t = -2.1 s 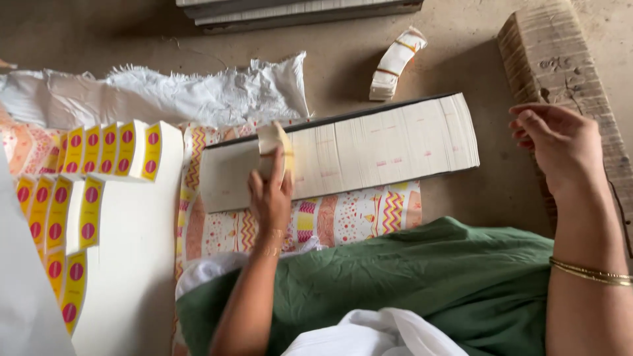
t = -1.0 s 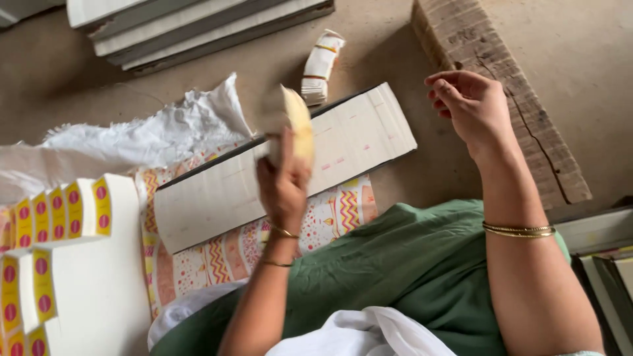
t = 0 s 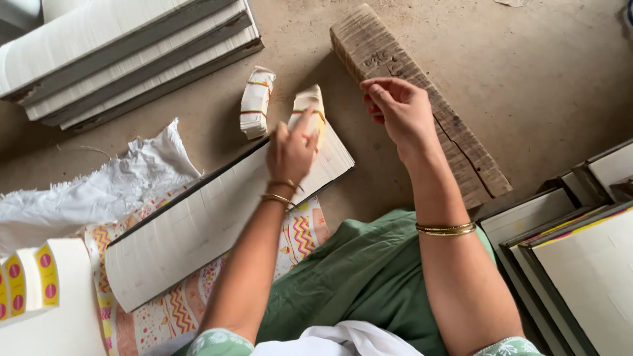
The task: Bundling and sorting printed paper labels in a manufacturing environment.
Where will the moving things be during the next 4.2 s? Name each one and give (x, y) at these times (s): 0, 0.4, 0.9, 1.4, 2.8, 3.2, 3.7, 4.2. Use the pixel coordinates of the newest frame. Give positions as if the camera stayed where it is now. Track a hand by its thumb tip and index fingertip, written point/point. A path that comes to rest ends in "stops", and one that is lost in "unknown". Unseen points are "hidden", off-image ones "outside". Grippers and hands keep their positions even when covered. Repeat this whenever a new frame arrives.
rubber-banded label bundle: (309, 112) (371, 156) (378, 232) stops
rubber-banded label bundle with red face: (256, 101) (256, 101) (256, 101) (256, 101) (240, 109) (434, 51) (478, 104) (478, 104)
metal tray filled with white labels: (228, 216) (228, 216) (237, 198) (229, 214) (222, 226) (227, 234) (235, 215) (232, 221)
left hand: (318, 134)/(311, 107) (369, 188)/(358, 167) (142, 238)/(111, 244) (150, 255)/(137, 260) (194, 216)/(179, 207) (196, 214)/(181, 206) (170, 262)/(147, 268) (173, 263)/(161, 273)
right hand: (372, 85)/(362, 87) (377, 87)/(367, 86) (346, 122)/(365, 124) (363, 126)/(372, 121) (266, 88)/(249, 88) (465, 51)/(458, 23) (370, 143)/(386, 131) (367, 156)/(377, 138)

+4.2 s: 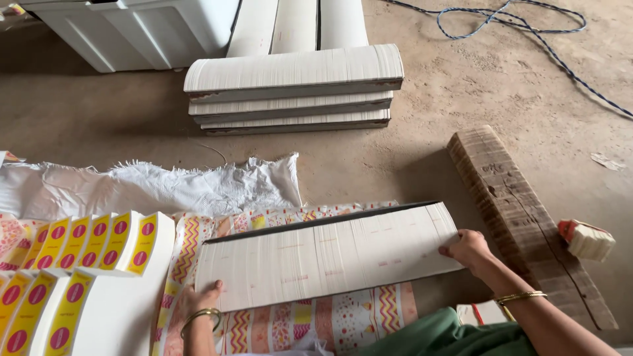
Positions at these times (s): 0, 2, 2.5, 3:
metal tray filled with white labels: (326, 257) (300, 180) stops
right hand: (438, 249)/(448, 239) (493, 330)/(504, 304) outside outside

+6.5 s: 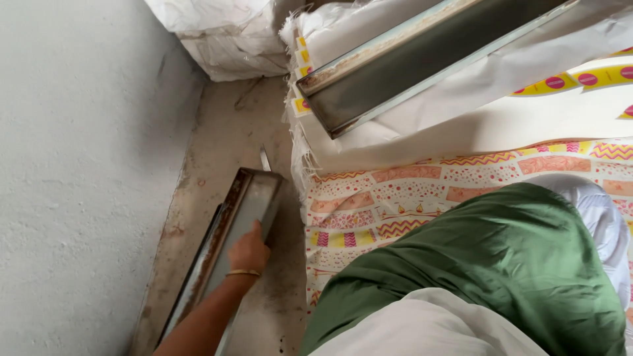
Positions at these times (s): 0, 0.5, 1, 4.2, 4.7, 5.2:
empty rusty metal tray: (229, 259) (221, 54) hidden hidden hidden hidden
left hand: (263, 244)/(254, 222) (250, 94)/(229, 78) unknown

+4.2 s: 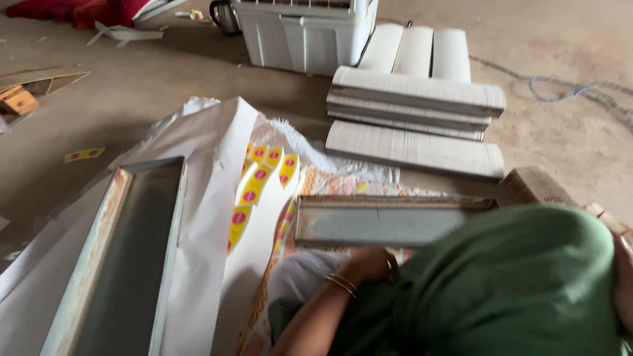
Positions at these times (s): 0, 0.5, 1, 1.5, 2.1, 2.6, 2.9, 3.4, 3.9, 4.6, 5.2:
empty rusty metal tray: (396, 222) (396, 222) (396, 222) (396, 222) (361, 192) (370, 212) (379, 204) (385, 202) (388, 206) (395, 201) (407, 193)
long wooden block: (539, 190) (539, 190) (539, 190) (539, 190) (539, 190) (536, 240) (532, 232) (528, 239) (529, 245) (511, 230) (486, 255)
left hand: (390, 278)/(394, 271) (350, 186)/(349, 185) (301, 234)/(291, 212) (222, 269)/(217, 257) (276, 202)/(276, 192) (383, 263)/(392, 251) (393, 250)/(394, 247) (403, 235)/(400, 232) (402, 239)/(400, 234) (405, 238)/(405, 235) (412, 234)/(411, 232)

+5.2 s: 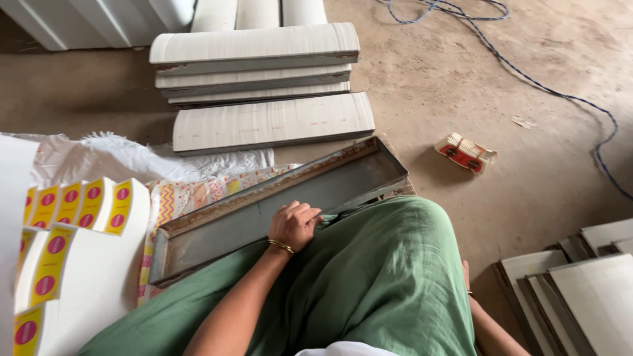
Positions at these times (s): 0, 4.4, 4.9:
empty rusty metal tray: (280, 208) hidden (292, 192)
left hand: (318, 217)/(318, 214) (247, 346)/(242, 340) outside

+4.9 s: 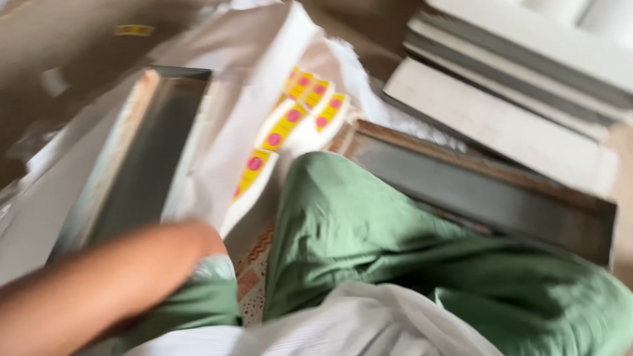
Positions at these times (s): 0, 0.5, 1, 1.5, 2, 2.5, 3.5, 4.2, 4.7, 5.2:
large white paper cover sheet: (228, 138) (228, 138) (228, 138) (228, 138) (228, 138) (228, 138) (228, 138) (274, 76) (277, 37) (263, 69)
stack of yellow and pink labels: (329, 112) (329, 112) (329, 112) (354, 108) (350, 106) (356, 113) (352, 130) (351, 131) (349, 137) (349, 137)
stack of yellow and pink labels: (315, 95) (315, 95) (315, 95) (315, 95) (315, 95) (315, 95) (315, 95) (315, 95) (315, 95) (344, 99)
left hand: (353, 250)/(379, 224) (397, 278)/(415, 279) (467, 268)/(468, 280) (360, 120)/(352, 117) (346, 107)/(343, 101) (359, 116)/(359, 90) (350, 108)/(365, 89) (339, 109)/(359, 87) (303, 57)/(305, 59) (319, 83)/(337, 72)

